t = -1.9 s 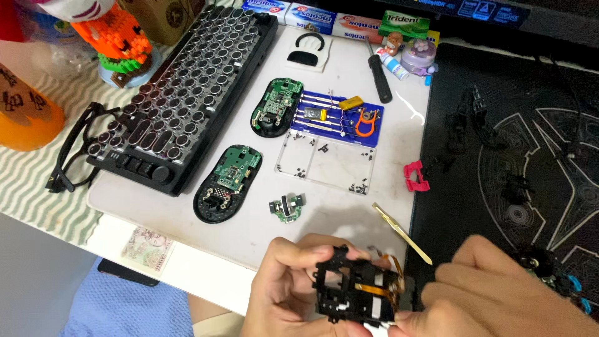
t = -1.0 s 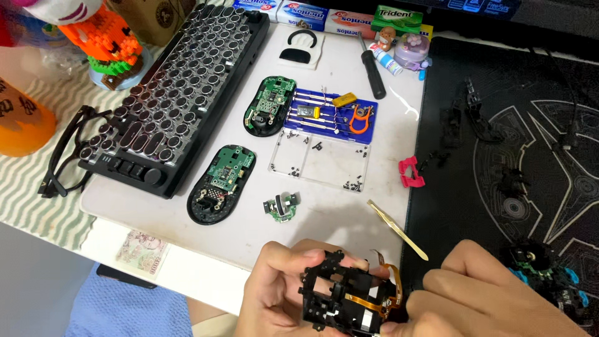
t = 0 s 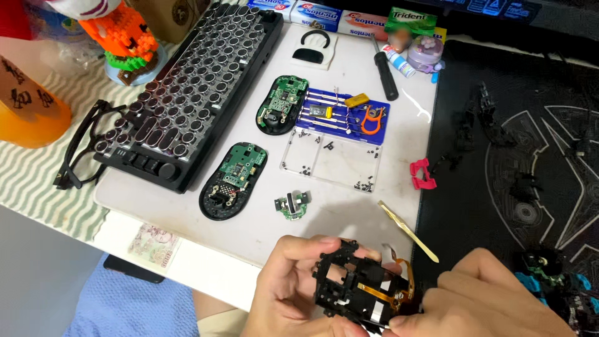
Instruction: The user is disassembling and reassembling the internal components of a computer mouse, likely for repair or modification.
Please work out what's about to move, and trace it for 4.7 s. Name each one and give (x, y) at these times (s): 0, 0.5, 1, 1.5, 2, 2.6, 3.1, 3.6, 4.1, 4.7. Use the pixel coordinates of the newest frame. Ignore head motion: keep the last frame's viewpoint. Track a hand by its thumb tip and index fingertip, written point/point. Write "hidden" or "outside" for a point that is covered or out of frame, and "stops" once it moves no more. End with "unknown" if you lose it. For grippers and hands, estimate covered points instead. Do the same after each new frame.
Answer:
black plastic mouse inner frame: (361, 287) (373, 279) (366, 250) (355, 246) (347, 245) (341, 242) (340, 243) (337, 243) (334, 244) (339, 251)
orange ribbon cable: (391, 297) (393, 291) (377, 258) (368, 254) (364, 257) (358, 254) (358, 253) (352, 249) (345, 250) (349, 256)
thin metal screwdriver bit: (376, 324) (381, 314) (374, 280) hidden hidden hidden hidden hidden hidden hidden
left hand: (353, 332)/(335, 247) (364, 323)/(354, 227) (358, 282)/(345, 208) (359, 286)/(341, 210) (346, 283)/(327, 211) (348, 283)/(326, 210) (355, 283)/(327, 213) (356, 285)/(329, 215) (350, 280)/(329, 215) (353, 288)/(340, 226)
right hand: outside outside (397, 286)/(398, 307) (383, 279)/(395, 286) outside/(366, 294) (376, 287)/(371, 275) (377, 287)/(379, 279) (383, 286)/(378, 293) (375, 276)/(384, 283) (381, 283)/(385, 277)

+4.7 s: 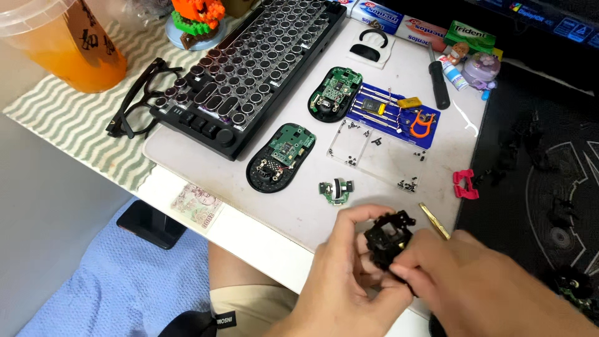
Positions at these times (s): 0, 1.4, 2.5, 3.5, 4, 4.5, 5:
black plastic mouse inner frame: (390, 240) (413, 271) (426, 298) (477, 305) outside outside (472, 294)
orange ribbon cable: (401, 245) (390, 247) (423, 267) (455, 310) outside (450, 326) (447, 275)
left hand: (403, 275)/(392, 216) (384, 239)/(375, 184) (409, 268)/(395, 196) outside/(453, 294) outside/(457, 316) (447, 333)/(454, 313) (453, 319)/(450, 301)
right hand: (412, 280)/(416, 276) (455, 250)/(455, 249) (451, 296)/(430, 274) outside/(452, 295) outside/(466, 313) outside/(468, 302) outside/(479, 315)

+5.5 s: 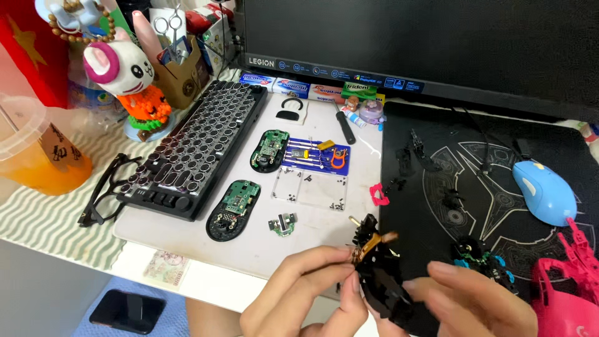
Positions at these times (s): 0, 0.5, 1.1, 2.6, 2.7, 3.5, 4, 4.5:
black plastic mouse inner frame: (382, 277) (394, 292) (389, 290) (401, 290) (406, 286) (334, 259) (323, 257) (323, 257)
orange ribbon cable: (371, 246) (381, 264) (377, 263) (358, 244) (355, 252) (294, 204) (385, 233) (433, 197)
left hand: (351, 269)/(359, 272) (355, 274)/(364, 288) (356, 274)/(357, 281) (329, 256)/(340, 259) (337, 253)/(342, 260) (297, 223)/(304, 219) (392, 243)/(392, 238) (416, 272)/(420, 257)
right hand: (418, 319)/(431, 265) (399, 304)/(395, 277) (390, 308)/(395, 273) (401, 288)/(400, 261) (401, 279)/(402, 257) (338, 288)/(357, 278) (398, 242)/(398, 242) (458, 196)/(458, 202)

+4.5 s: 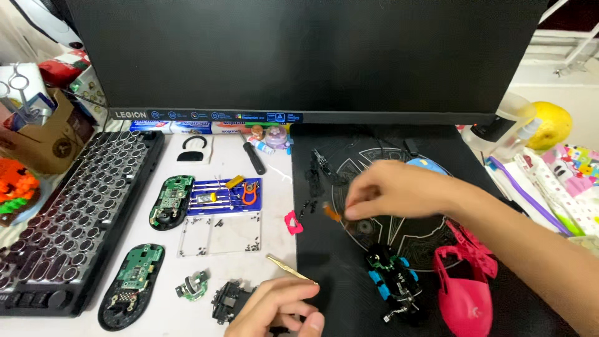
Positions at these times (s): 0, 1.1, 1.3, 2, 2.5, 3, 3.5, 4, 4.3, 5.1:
orange ribbon cable: (335, 215) (327, 236) (323, 232) stops
thin metal screwdriver bit: hidden hidden hidden (287, 288) (287, 288) (287, 288) (287, 288) (287, 288) (277, 290) (346, 279)
mouse inner frame with blue side buttons: (394, 283) (394, 283) (394, 283) (394, 283) (394, 283) (394, 283) (351, 307) (109, 301) (103, 288) (196, 264)
green circuit board with scroll wheel: (380, 257) (380, 257) (380, 257) (380, 257) (380, 257) (380, 257) (288, 257) (176, 257) (88, 257) (205, 225)
gold tweezers: (290, 270) (290, 270) (290, 270) (290, 270) (290, 270) (290, 270) (290, 270) (290, 270) (290, 270) (331, 278)
left hand: (319, 307)/(323, 288) (359, 271)/(333, 239) (363, 272)/(334, 236) (164, 292)/(180, 279) outside/(185, 333) outside/(352, 315) (356, 330)/(359, 302) (101, 302)/(132, 273) (100, 267)/(114, 272) (157, 269)/(160, 235)
right hand: (348, 215)/(352, 219) (335, 224)/(330, 228) (345, 214)/(355, 223) (308, 326)/(300, 290) outside outside/(423, 290) outside/(386, 326) (341, 312)/(333, 303) (279, 296)/(283, 299) (335, 283)/(329, 285)

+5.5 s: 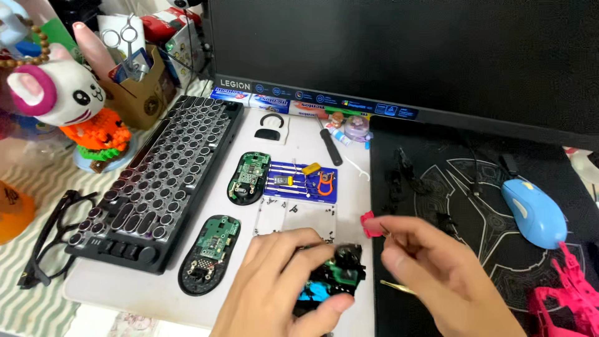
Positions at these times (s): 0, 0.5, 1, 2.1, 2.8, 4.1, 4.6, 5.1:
thin metal screwdriver bit: (389, 235) hidden hidden (475, 295) (404, 311) (401, 317) stops
mouse inner frame with blue side buttons: (323, 279) (348, 286) (347, 295) (403, 331) (383, 323) (388, 327) stops
green circuit board with scroll wheel: (347, 266) (368, 286) (369, 293) (402, 314) (373, 297) (381, 305) stops
left hand: (348, 298)/(333, 248) (372, 313)/(357, 260) (383, 330)/(360, 270) (434, 286)/(417, 265) (368, 295)/(374, 273) (382, 306)/(381, 277) stops
right hand: (388, 251)/(365, 227) (371, 312)/(368, 253) (396, 327)/(394, 256) (452, 317)/(443, 281) (419, 310)/(412, 298) (415, 314)/(409, 308) stops

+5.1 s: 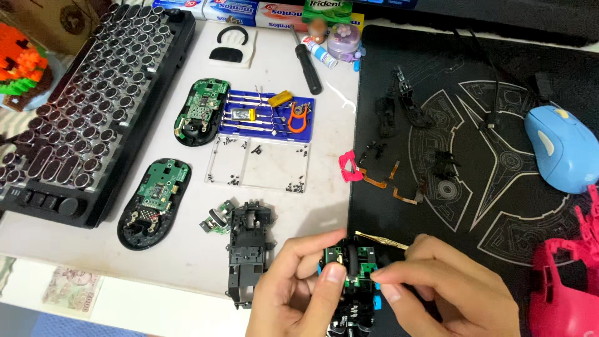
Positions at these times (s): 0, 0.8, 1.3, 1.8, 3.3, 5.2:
mouse inner frame with blue side buttons: (351, 288) (353, 290) (354, 290) (356, 292) (352, 295) (351, 260)
green circuit board with scroll wheel: (350, 261) (353, 262) (355, 262) (356, 265) (355, 266) (453, 102)
left hand: (339, 267)/(347, 235) (343, 269)/(347, 236) (345, 269)/(350, 235) (347, 270)/(352, 236) (361, 295)/(354, 233) (319, 250)/(332, 218)
right hand: (381, 281)/(373, 274) (377, 287)/(363, 293) (379, 279)/(368, 276) (383, 288)/(372, 279) (377, 288)/(365, 243) (450, 117)/(450, 74)

